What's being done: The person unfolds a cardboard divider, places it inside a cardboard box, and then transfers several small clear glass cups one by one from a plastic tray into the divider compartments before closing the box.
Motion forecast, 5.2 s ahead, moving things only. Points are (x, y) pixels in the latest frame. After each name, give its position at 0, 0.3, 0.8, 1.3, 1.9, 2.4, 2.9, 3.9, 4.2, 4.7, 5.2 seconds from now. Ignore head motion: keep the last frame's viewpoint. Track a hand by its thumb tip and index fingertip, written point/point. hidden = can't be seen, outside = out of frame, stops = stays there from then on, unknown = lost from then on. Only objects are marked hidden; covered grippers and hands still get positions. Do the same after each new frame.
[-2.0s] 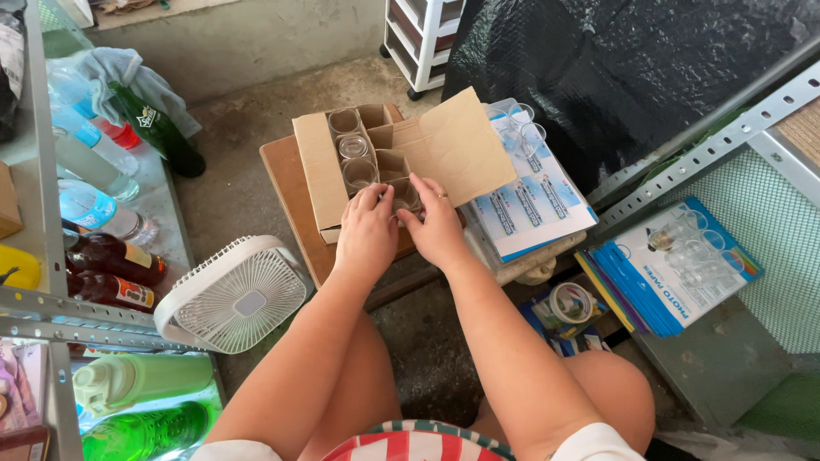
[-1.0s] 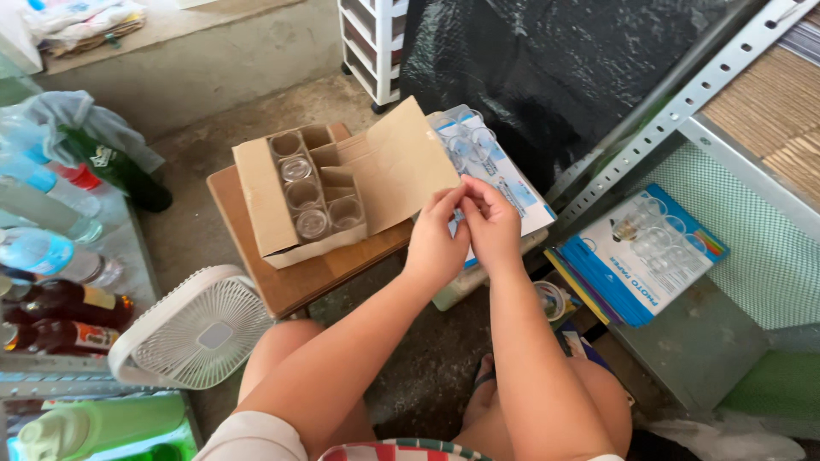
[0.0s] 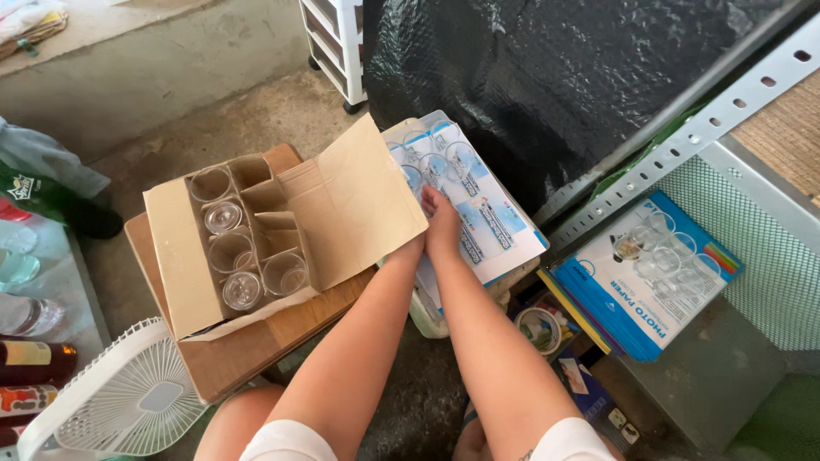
brown cardboard box: (246, 241) (246, 241) (246, 241) (246, 241) (246, 241) (246, 241) (246, 241) (246, 241) (260, 230) (248, 244) (219, 271)
small clear glass cup: (413, 183) (423, 193) (473, 246) (411, 301) (239, 263) (240, 255) (248, 255) (243, 240) stops
left hand: (414, 201)/(408, 188) (424, 219)/(422, 205) (479, 259)/(457, 232) (447, 297)/(414, 246) (264, 273)/(251, 234) (271, 272)/(245, 233) (278, 276)/(259, 243) (249, 254)/(232, 229) (168, 215)/(131, 189) (159, 221)/(136, 207) (126, 275)/(98, 279)
right hand: (412, 206)/(426, 185) (429, 206)/(432, 192) (468, 248)/(494, 223) (416, 243)/(469, 214) (281, 247)/(307, 195) (290, 247)/(270, 214) (287, 245)/(257, 227) (274, 200)/(278, 195) (394, 242)/(430, 230) (342, 268)/(375, 242) (298, 266)/(311, 241)

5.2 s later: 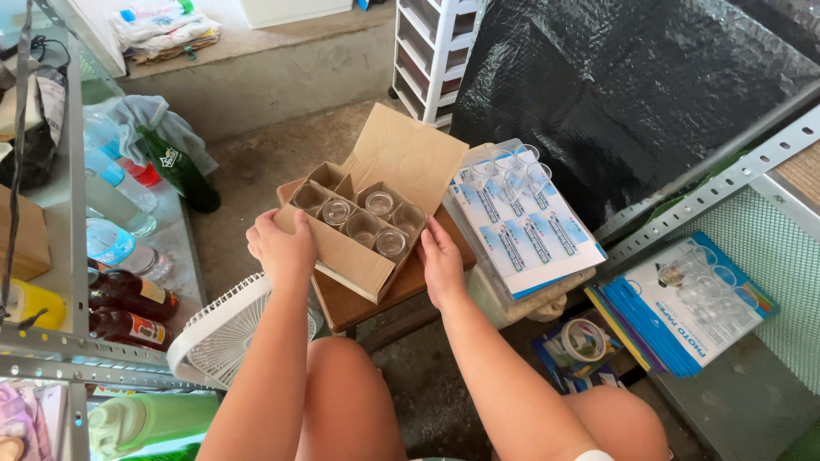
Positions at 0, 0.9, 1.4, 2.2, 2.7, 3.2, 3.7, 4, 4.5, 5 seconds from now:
small clear glass cup: (515, 183) (515, 183) (515, 183) (514, 183) (550, 177) (436, 139) (375, 164) (365, 181) stops
left hand: (301, 215)/(277, 216) (394, 209)/(381, 194) (516, 203)/(513, 199) (509, 193)/(500, 176) (538, 186)/(535, 166) (403, 167)/(416, 130) (364, 191)/(360, 163) (361, 202)/(351, 187) (360, 204)/(347, 181) (391, 189)/(374, 165)
right hand: (424, 229)/(430, 214) (453, 245)/(452, 234) (541, 215)/(544, 211) (509, 198)/(528, 186) (536, 192)/(572, 171) (416, 155)/(451, 118) (364, 182)/(382, 144) (362, 198)/(364, 164) (368, 198)/(358, 171) (415, 169)/(414, 158)

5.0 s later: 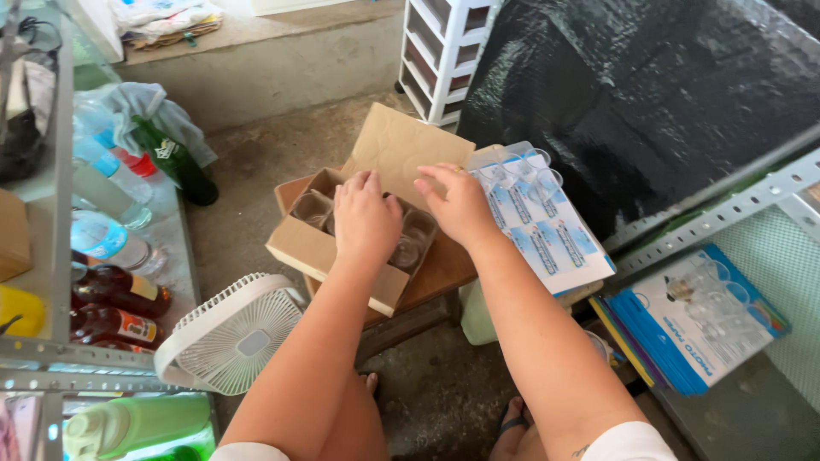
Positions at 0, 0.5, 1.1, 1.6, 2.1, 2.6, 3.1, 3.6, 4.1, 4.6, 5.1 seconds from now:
small clear glass cup: (546, 184) (546, 184) (547, 191) (568, 186) (461, 177) (350, 170) (329, 177) (329, 162) (321, 172) (317, 179) (320, 182)
left hand: (392, 201)/(374, 175) (519, 206)/(525, 199) (537, 212)/(536, 182) (554, 223)/(555, 181) (440, 229)/(440, 178) (309, 191)/(309, 179) (312, 181)/(308, 168) (313, 194)/(311, 173) (314, 194)/(305, 173) (310, 191)/(309, 170) (322, 192)/(323, 174)
right hand: (418, 181)/(417, 169) (537, 210)/(541, 203) (534, 206)/(565, 186) (554, 199)/(581, 184) (449, 193)/(477, 169) (339, 194)/(353, 155) (340, 190)/(321, 161) (329, 178)/(327, 151) (322, 186)/(315, 166) (328, 193)/(318, 183) (459, 156)/(482, 158)

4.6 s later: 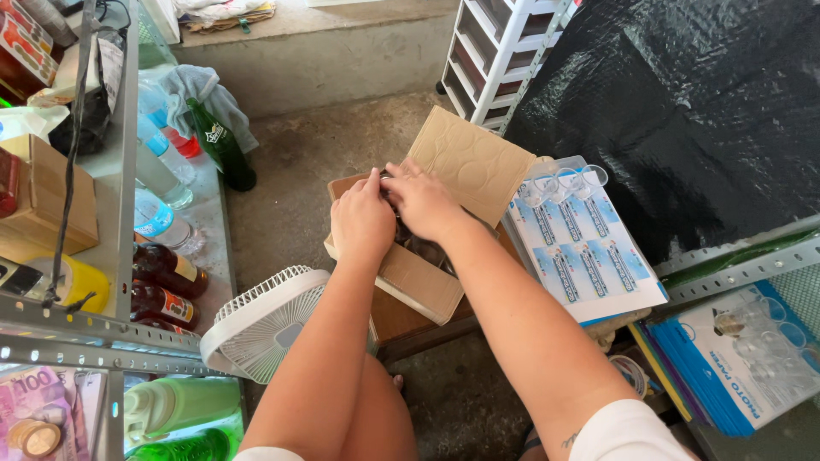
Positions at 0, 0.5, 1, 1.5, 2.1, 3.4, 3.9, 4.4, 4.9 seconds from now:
brown cardboard box: (410, 246) (417, 240) (416, 237) (416, 247) (436, 250) (466, 268) (462, 251) stops
left hand: (377, 194)/(376, 173) (387, 196)/(388, 178) (367, 187)/(363, 165) (363, 185)/(355, 187) (406, 220)/(374, 208) (435, 249)/(397, 220) (411, 243)/(392, 212) stops
right hand: (392, 198)/(382, 186) (526, 169)/(547, 172) (538, 180)/(499, 179) (451, 231)/(470, 208) (486, 247)/(511, 224) (517, 278)/(533, 270) (521, 252)/(527, 242) (525, 253)/(521, 259) (528, 256)/(523, 265)

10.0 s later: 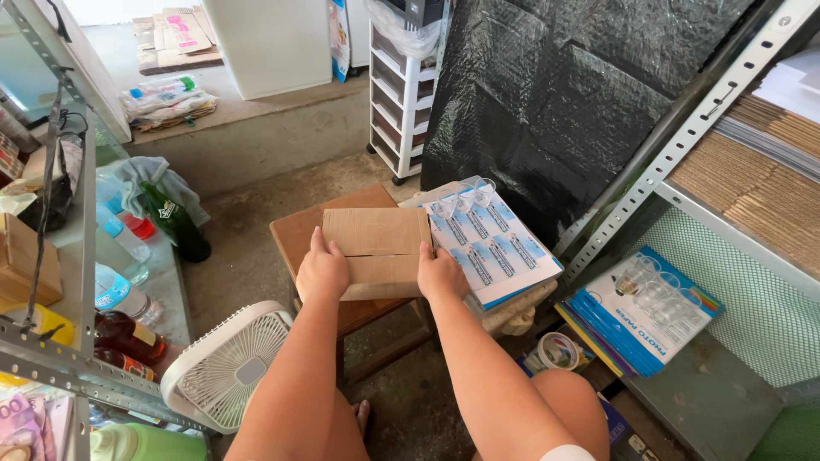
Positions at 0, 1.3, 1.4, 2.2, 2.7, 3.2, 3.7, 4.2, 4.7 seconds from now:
brown cardboard box: (375, 251) (376, 251) (376, 251) (375, 251) (374, 250) (376, 247) (376, 247) (378, 257) (418, 278)
left hand: (332, 243)/(318, 230) (332, 244)/(317, 233) (331, 244)/(317, 233) (334, 246)/(320, 242) (333, 246)/(322, 240) (338, 250)/(323, 241) (338, 249)/(322, 240) (344, 254)/(328, 253) (382, 270)/(369, 257)
right hand: (424, 242)/(430, 256) (423, 242)/(430, 253) (424, 243)/(429, 254) (427, 242)/(430, 253) (426, 241)/(432, 250) (427, 238)/(432, 249) (427, 239)/(433, 249) (430, 250)/(434, 261) (465, 281)/(470, 281)

